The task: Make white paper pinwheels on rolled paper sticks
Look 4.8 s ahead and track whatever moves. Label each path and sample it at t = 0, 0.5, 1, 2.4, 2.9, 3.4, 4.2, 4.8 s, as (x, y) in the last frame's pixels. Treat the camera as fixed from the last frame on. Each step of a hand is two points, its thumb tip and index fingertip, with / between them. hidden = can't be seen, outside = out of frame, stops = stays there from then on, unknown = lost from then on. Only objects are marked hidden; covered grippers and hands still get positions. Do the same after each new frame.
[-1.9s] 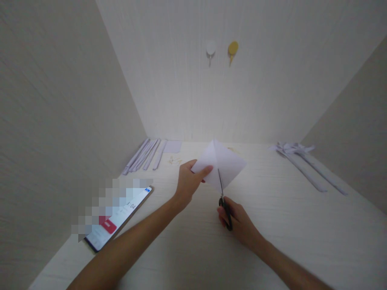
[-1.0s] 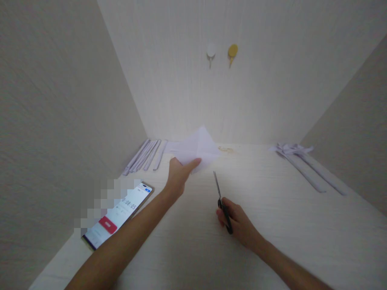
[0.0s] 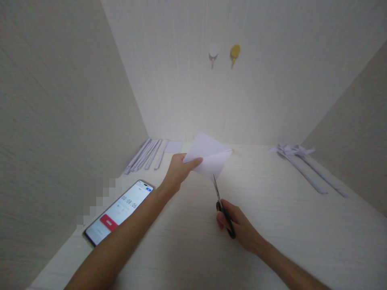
creased white paper square: (207, 155) (210, 158) (210, 158) (210, 159) (218, 168) stops
left hand: (202, 159)/(200, 162) (205, 161)/(201, 165) (205, 161)/(201, 165) (205, 161)/(201, 165) (212, 169)/(210, 174) stops

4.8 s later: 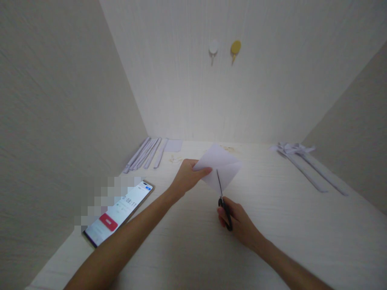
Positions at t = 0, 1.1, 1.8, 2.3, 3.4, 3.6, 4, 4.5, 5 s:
creased white paper square: (218, 166) (207, 172) (206, 180) (198, 179) (196, 178) (196, 178) (196, 179) (198, 180) (179, 173)
black-handled scissors: (223, 199) (240, 184) (233, 181) (227, 183) (226, 184) (227, 184) (226, 184) (227, 183) (211, 192)
left hand: (212, 169)/(209, 174) (206, 174)/(205, 177) (215, 193)/(213, 186) (208, 187)/(205, 181) (207, 187)/(204, 185) (207, 188)/(204, 185) (207, 188)/(204, 184) (206, 188)/(205, 185) (190, 173)/(191, 174)
right hand: (215, 206)/(222, 216) (224, 187)/(228, 191) (217, 185)/(224, 188) (212, 189)/(218, 190) (209, 194)/(216, 191) (209, 192)/(216, 191) (209, 192)/(216, 191) (209, 192)/(217, 192) (204, 197)/(213, 208)

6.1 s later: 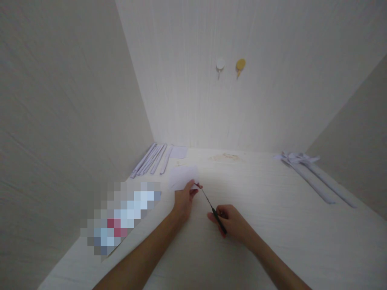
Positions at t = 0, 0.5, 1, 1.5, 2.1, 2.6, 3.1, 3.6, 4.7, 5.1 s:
creased white paper square: (184, 178) (184, 179) (184, 179) (182, 178) (203, 181) (184, 178) stops
black-handled scissors: (213, 209) (212, 208) (213, 208) (212, 209) (234, 191) (212, 207) stops
left hand: (195, 179)/(193, 180) (195, 180)/(193, 180) (195, 180)/(193, 180) (194, 179)/(192, 179) (211, 192)/(210, 190) (194, 180)/(193, 179) stops
right hand: (207, 214)/(219, 226) (207, 214)/(219, 225) (208, 213)/(219, 226) (207, 214)/(218, 226) (221, 194)/(223, 200) (206, 212)/(217, 225) stops

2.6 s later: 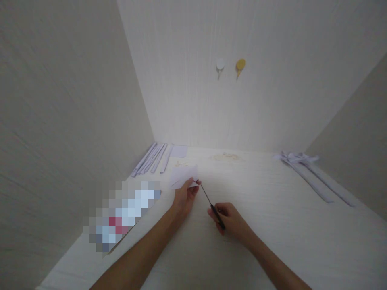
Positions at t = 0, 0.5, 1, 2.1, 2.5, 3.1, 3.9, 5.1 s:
creased white paper square: (184, 177) (184, 177) (184, 177) (183, 177) (183, 177) (183, 176) (183, 176) (196, 179)
black-handled scissors: (212, 205) (211, 207) (211, 207) (211, 207) (211, 207) (211, 207) (211, 207) (231, 191)
left hand: (194, 179)/(193, 177) (193, 178)/(193, 178) (194, 178)/(193, 178) (194, 178)/(192, 177) (194, 178)/(192, 177) (194, 178)/(192, 177) (194, 178)/(191, 177) (204, 184)/(204, 184)
right hand: (206, 210)/(216, 223) (205, 211)/(216, 224) (205, 210)/(217, 224) (205, 211)/(216, 224) (205, 210)/(216, 224) (204, 211)/(217, 223) (205, 210)/(216, 224) (214, 198)/(219, 199)

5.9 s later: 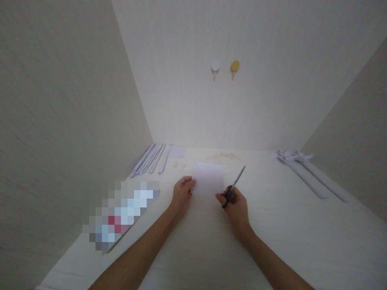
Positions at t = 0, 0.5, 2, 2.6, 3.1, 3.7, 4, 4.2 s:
creased white paper square: (208, 179) (207, 187) (199, 183) (200, 183) stops
black-handled scissors: (233, 187) (246, 186) (225, 194) (225, 195) (227, 193) stops
left hand: (196, 181)/(193, 179) (212, 197)/(211, 194) (206, 190)/(205, 189) (207, 190)/(206, 192) (209, 192)/(208, 188) (209, 191)/(206, 186) (210, 192)/(208, 189) (209, 193)/(209, 193)
right hand: (217, 194)/(224, 194) (227, 188)/(233, 189) (210, 201)/(216, 199) (209, 204)/(217, 199) (209, 202)/(217, 199) (211, 198)/(218, 197) stops

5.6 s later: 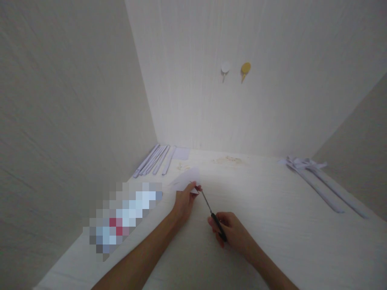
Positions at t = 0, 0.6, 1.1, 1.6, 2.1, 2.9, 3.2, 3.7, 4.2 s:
creased white paper square: (186, 181) (186, 181) (187, 180) (187, 180) (187, 180) (193, 182) (208, 189) (209, 191) (214, 192)
black-handled scissors: (212, 213) (212, 214) (212, 213) (212, 213) (212, 214) (223, 201) (233, 197) (232, 198) (248, 192)
left hand: (196, 181)/(196, 183) (197, 182)/(196, 182) (197, 183)/(196, 182) (197, 183)/(195, 182) (197, 183)/(195, 182) (204, 187)/(202, 191) (217, 202)/(217, 200) (207, 190)/(207, 186) (209, 194)/(209, 187)
right hand: (206, 220)/(216, 235) (206, 218)/(216, 234) (206, 217)/(216, 233) (206, 218)/(216, 233) (207, 218)/(217, 234) (215, 204)/(216, 214) (219, 202)/(222, 208) (215, 208)/(223, 207) (230, 196)/(236, 199)

